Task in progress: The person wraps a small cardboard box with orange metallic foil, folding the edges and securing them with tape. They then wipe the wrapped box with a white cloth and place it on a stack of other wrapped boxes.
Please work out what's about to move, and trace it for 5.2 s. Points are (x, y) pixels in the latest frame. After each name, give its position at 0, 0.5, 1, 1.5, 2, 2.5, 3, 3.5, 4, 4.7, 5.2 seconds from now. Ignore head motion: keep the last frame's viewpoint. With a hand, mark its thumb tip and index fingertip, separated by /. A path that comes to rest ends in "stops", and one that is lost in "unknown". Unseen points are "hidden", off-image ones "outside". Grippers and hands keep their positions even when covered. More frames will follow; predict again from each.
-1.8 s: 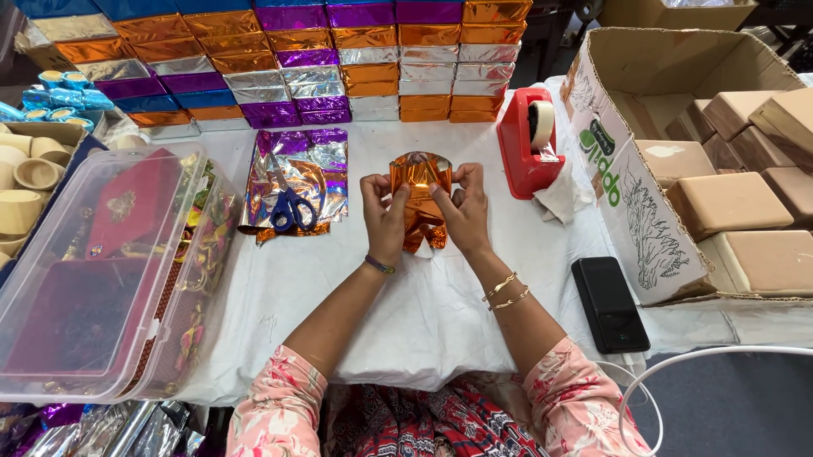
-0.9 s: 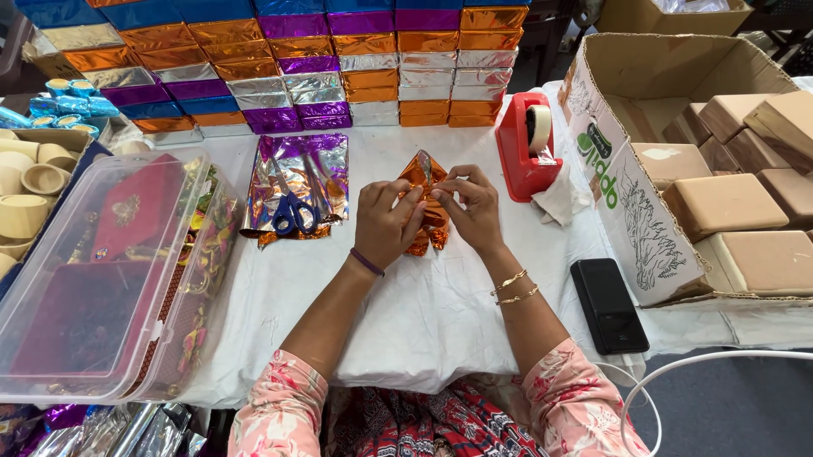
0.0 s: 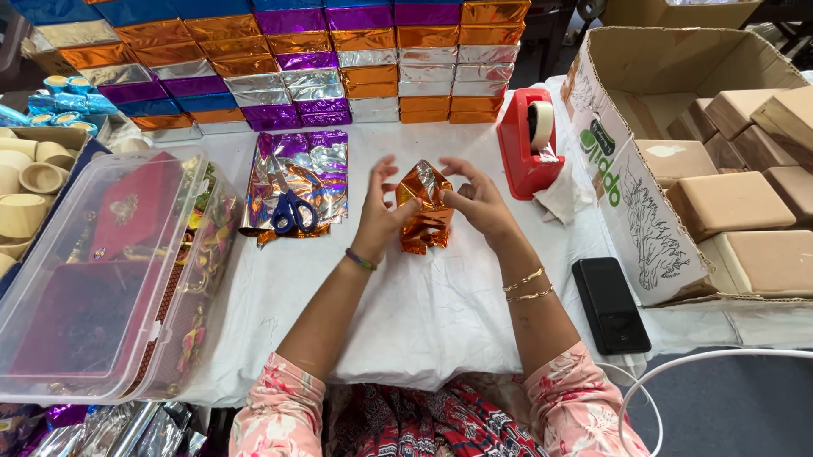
left hand: (416, 200)/(397, 160) (418, 193)/(418, 185) (421, 206)/(417, 192) (418, 205)/(417, 201) (424, 209)/(418, 203) (408, 210)/(411, 202) (429, 205)/(430, 174) (428, 208)/(435, 187) stops
right hand: (441, 195)/(445, 159) (440, 187)/(438, 178) (436, 206)/(440, 195) (441, 199)/(443, 195) (442, 199)/(446, 193) (444, 199)/(447, 194) (445, 200)/(448, 192) (548, 156)/(555, 155) (547, 153)/(557, 156) (554, 164)/(581, 151) (550, 169)/(577, 162)

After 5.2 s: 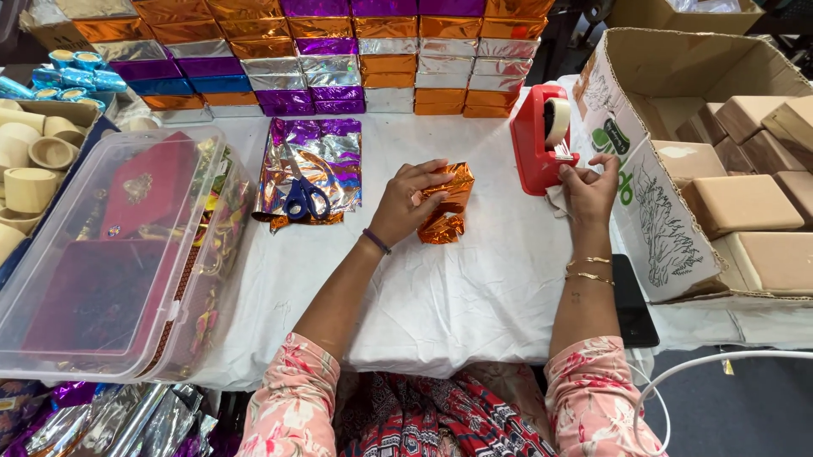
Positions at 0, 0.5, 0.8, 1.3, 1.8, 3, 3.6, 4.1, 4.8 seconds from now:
small box in orange foil: (446, 202) (448, 201) (446, 199) (439, 202) (442, 202) (444, 202) (438, 192) (467, 150) (442, 197)
left hand: (445, 195)/(452, 175) (447, 196)/(454, 175) (444, 196)/(451, 175) (444, 197)/(449, 174) (444, 196)/(449, 174) (442, 193)/(450, 172) (431, 183)/(424, 152) (419, 178)/(402, 159) (420, 182)/(403, 144)
right hand: (564, 165)/(592, 159) (565, 169)/(587, 164) (547, 178)/(567, 169) (448, 184)/(469, 179) (456, 184)/(481, 179) (455, 191)/(494, 190) (497, 165)/(483, 169) (464, 186)/(478, 151) (451, 217)/(454, 177)

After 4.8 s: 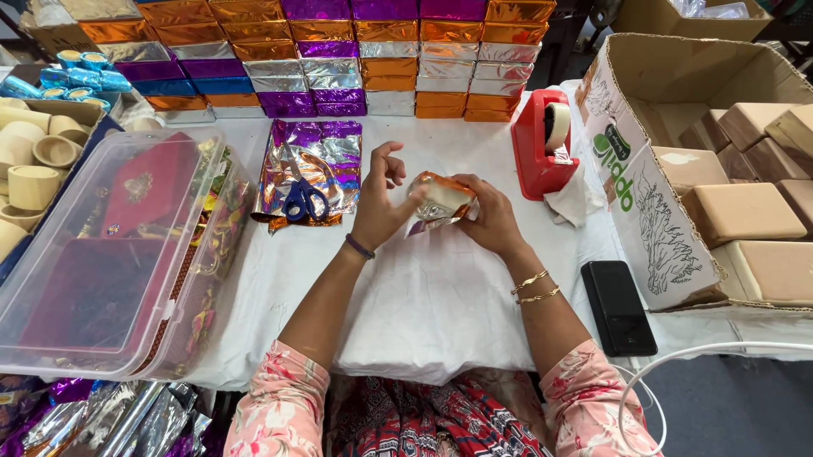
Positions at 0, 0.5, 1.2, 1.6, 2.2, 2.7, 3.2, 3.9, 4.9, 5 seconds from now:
small box in orange foil: (441, 201) (458, 186) (440, 203) (441, 203) (434, 195) (429, 192) (435, 193) (437, 195) stops
left hand: (418, 186)/(401, 147) (426, 202)/(400, 141) (432, 191)/(437, 170) (436, 192)/(440, 173) (425, 185)/(429, 172) (420, 187)/(390, 139) (424, 184)/(419, 163) (418, 193)/(396, 166) (424, 192)/(433, 187) (425, 193)/(436, 186)
right hand: (450, 220)/(452, 181) (460, 205)/(462, 182) (482, 203)/(477, 167) (508, 156)/(510, 155) (455, 189)/(481, 129) (429, 207)/(455, 152) (433, 198)/(437, 175) (440, 186)/(452, 175) (445, 193)/(470, 176) (442, 200)/(466, 191)

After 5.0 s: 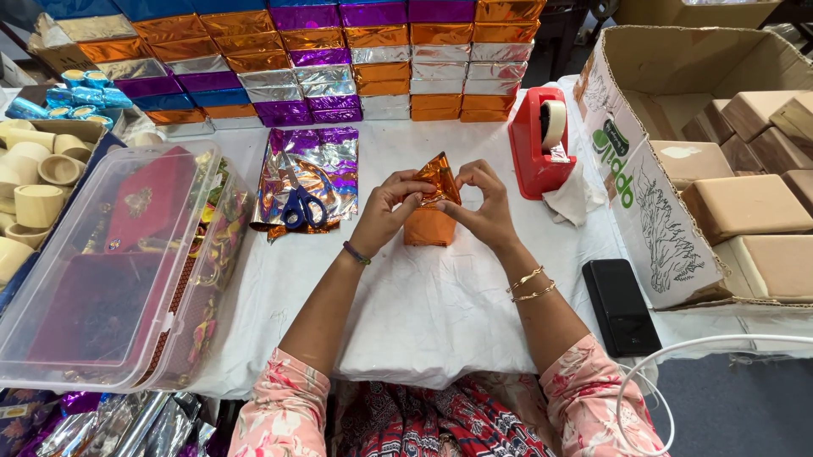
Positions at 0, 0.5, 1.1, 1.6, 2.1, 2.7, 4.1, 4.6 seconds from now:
left hand: (420, 197)/(431, 189) (419, 193)/(417, 156) (432, 165)/(434, 167) (422, 186)/(427, 179) (417, 194)/(427, 187) (430, 214)/(427, 175) (430, 187)/(441, 178) (437, 186)/(443, 174)
right hand: (437, 203)/(461, 193) (431, 214)/(433, 197) (433, 211)/(433, 200) (435, 208)/(435, 200) (435, 215)/(437, 184) (442, 207)/(442, 199) (455, 191)/(454, 188) (448, 197)/(464, 173)

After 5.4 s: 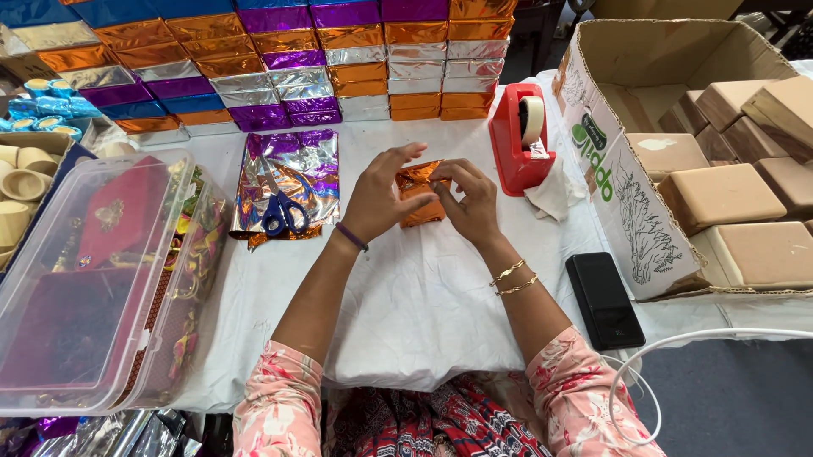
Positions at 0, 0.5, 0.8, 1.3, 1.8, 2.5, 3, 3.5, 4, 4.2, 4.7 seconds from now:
left hand: (430, 185)/(424, 156) (415, 177)/(421, 159) (410, 176)/(418, 173) (425, 175)/(424, 168) (420, 188)/(426, 171) (417, 192)/(418, 183) (414, 191)/(414, 180) (413, 188)/(418, 180) stops
right hand: (435, 183)/(435, 176) (435, 175)/(437, 169) (435, 176)/(439, 172) (435, 176)/(439, 167) (435, 180)/(432, 172) (430, 185)/(430, 179) (431, 184)/(428, 183) (458, 166)/(459, 168) (540, 142)/(549, 145) (539, 144)/(541, 149) (546, 148)/(547, 150)

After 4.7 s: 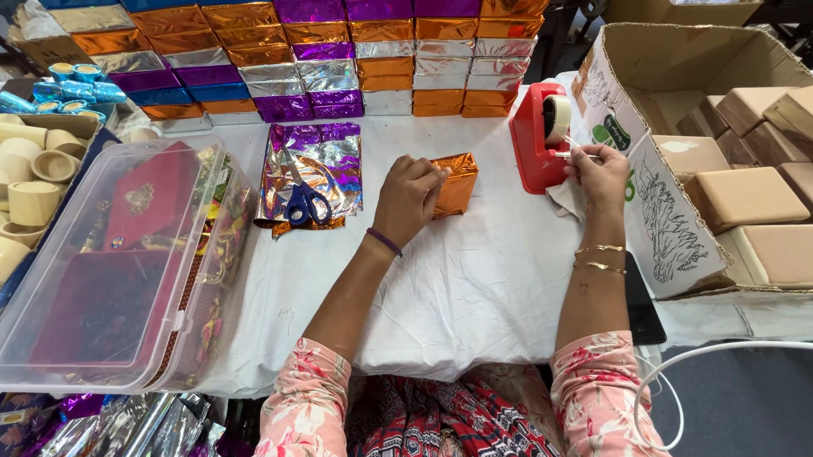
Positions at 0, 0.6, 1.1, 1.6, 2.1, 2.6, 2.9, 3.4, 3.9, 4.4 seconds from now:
small box in orange foil: (452, 184) (464, 183) (465, 184) (467, 185) (457, 186) (451, 189) (451, 189) (450, 186) (446, 188) (447, 202)
left hand: (439, 182)/(448, 172) (440, 182)/(447, 173) (441, 183)/(447, 173) (440, 182)/(446, 172) (441, 186)/(444, 174) (444, 186)/(447, 177) (445, 186)/(448, 180) (439, 183)/(443, 177) (435, 184)/(439, 176) (404, 172)/(397, 149)
right hand: (573, 148)/(574, 150) (566, 159)/(594, 152) (566, 161)/(587, 159) (535, 164)/(550, 161) (459, 163)/(481, 155) (461, 171)/(485, 159) (459, 175)/(487, 164) (465, 175)/(499, 186) (465, 161)/(480, 156) (439, 239)/(435, 199)

